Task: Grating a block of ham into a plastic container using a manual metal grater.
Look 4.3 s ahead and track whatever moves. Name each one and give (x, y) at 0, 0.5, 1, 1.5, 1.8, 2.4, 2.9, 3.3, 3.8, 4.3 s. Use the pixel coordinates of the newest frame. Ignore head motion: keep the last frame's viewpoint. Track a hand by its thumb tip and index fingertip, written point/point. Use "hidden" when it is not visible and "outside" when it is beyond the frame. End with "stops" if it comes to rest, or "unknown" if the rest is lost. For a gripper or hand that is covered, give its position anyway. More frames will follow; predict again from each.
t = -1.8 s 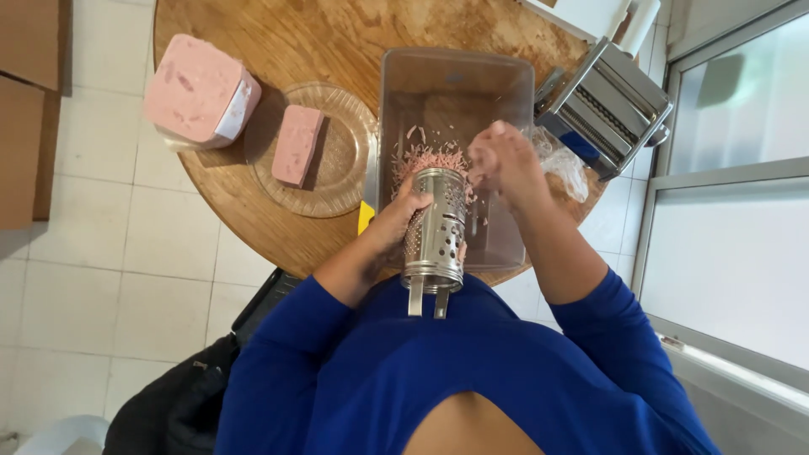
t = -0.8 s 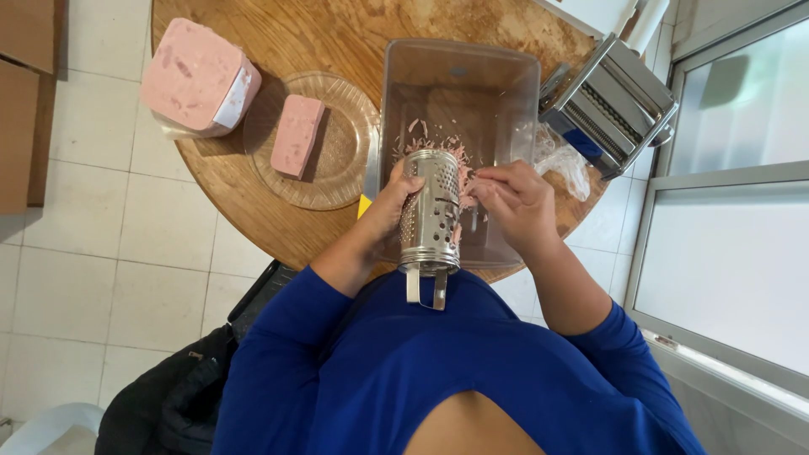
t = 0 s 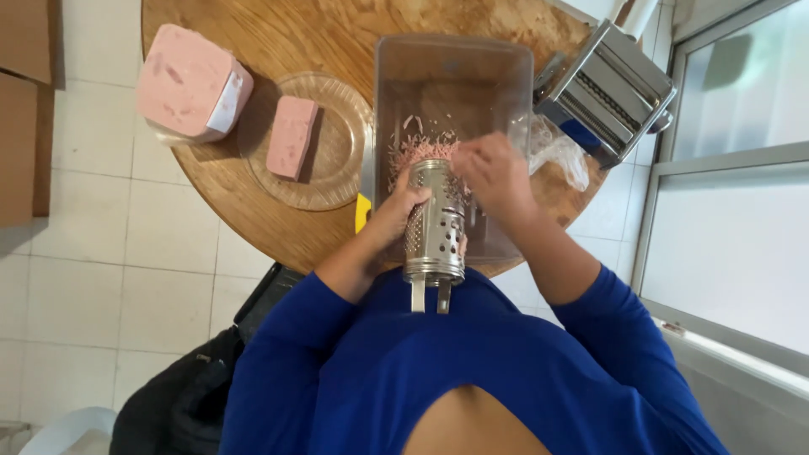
small piece of pink ham: (463, 162) (470, 166) (463, 188) (457, 195) (466, 172) (452, 199) (452, 189) (451, 196) (453, 187) (458, 172)
right hand: (462, 158)/(461, 151) (466, 164)/(471, 157) (458, 184)/(464, 180) (449, 196)/(450, 187) (460, 170)/(463, 175) (453, 195)/(455, 197) (450, 187)/(460, 186) (450, 193)/(455, 193) (453, 185)/(459, 185) (454, 172)/(459, 175)

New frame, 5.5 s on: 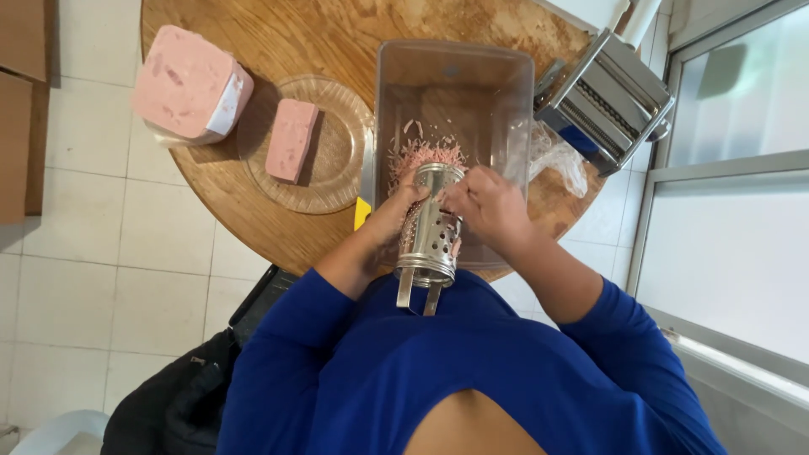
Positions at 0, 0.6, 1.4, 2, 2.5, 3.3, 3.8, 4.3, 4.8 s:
cylindrical metal grater: (431, 226) (431, 228) (428, 226) (430, 217) stops
small piece of pink ham: (449, 198) (457, 165) (464, 166) (479, 171) (471, 177) (487, 162) (480, 168) (477, 175) (472, 192)
left hand: (412, 192)/(416, 169) (421, 197)/(428, 171) (423, 197)/(432, 169) (422, 176)/(423, 158) (439, 175)/(430, 150) (419, 177)/(419, 158) (422, 173)/(421, 160) (418, 167)/(417, 156) (425, 169)/(416, 155)
right hand: (450, 191)/(463, 197) (454, 161)/(468, 167) (458, 162)/(471, 169) (474, 163)/(479, 159) (464, 173)/(477, 157) (475, 158)/(491, 144) (478, 176)/(479, 162) (469, 181)/(468, 168) (447, 193)/(450, 181)

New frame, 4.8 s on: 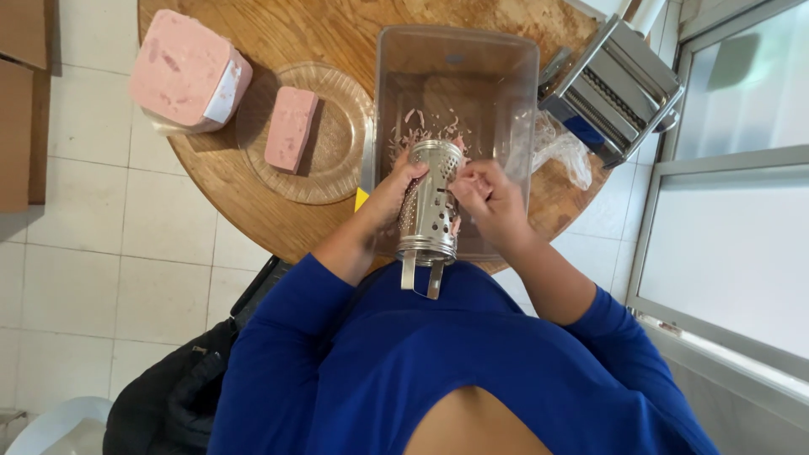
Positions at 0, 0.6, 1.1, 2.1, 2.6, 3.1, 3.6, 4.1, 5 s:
cylindrical metal grater: (431, 205) (433, 215) (436, 219) stops
small piece of pink ham: (477, 186) (477, 171) (478, 158) (473, 182) (460, 184) (466, 170) (467, 160) (475, 150) (466, 156)
left hand: (431, 161)/(421, 146) (431, 175)/(425, 155) (439, 181)/(437, 156) (440, 184)/(436, 157) (448, 181)/(441, 155) (437, 189)/(437, 165) (442, 189)/(442, 166) (444, 185)/(445, 162) (435, 183)/(434, 164)
right hand: (452, 186)/(455, 174) (462, 166)/(473, 164) (469, 156)/(475, 151) (465, 179)/(471, 165) (452, 186)/(460, 176) (459, 169)/(468, 168) (465, 156)/(472, 152) (468, 144)/(474, 146) (466, 154)/(473, 149)

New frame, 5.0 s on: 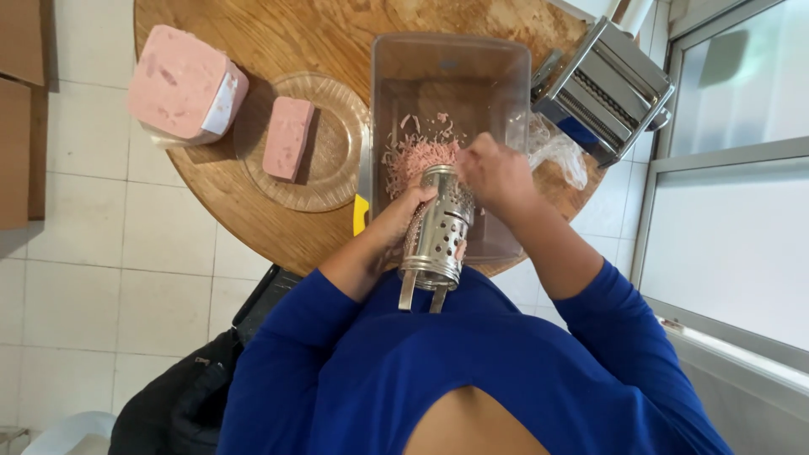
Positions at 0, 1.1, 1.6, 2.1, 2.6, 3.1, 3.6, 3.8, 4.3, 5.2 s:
small piece of pink ham: (465, 163) (470, 186) (468, 187) (481, 166) (472, 189) (469, 184) (480, 172) (468, 200) (461, 195) (459, 193)
right hand: (465, 161)/(472, 155) (471, 169)/(474, 178) (464, 175)/(473, 173) (479, 156)/(474, 139) (467, 199)/(478, 169) (465, 184)/(465, 177) (471, 170)/(477, 164) (460, 197)/(466, 194) (455, 193)/(460, 190) (454, 188)/(460, 189)

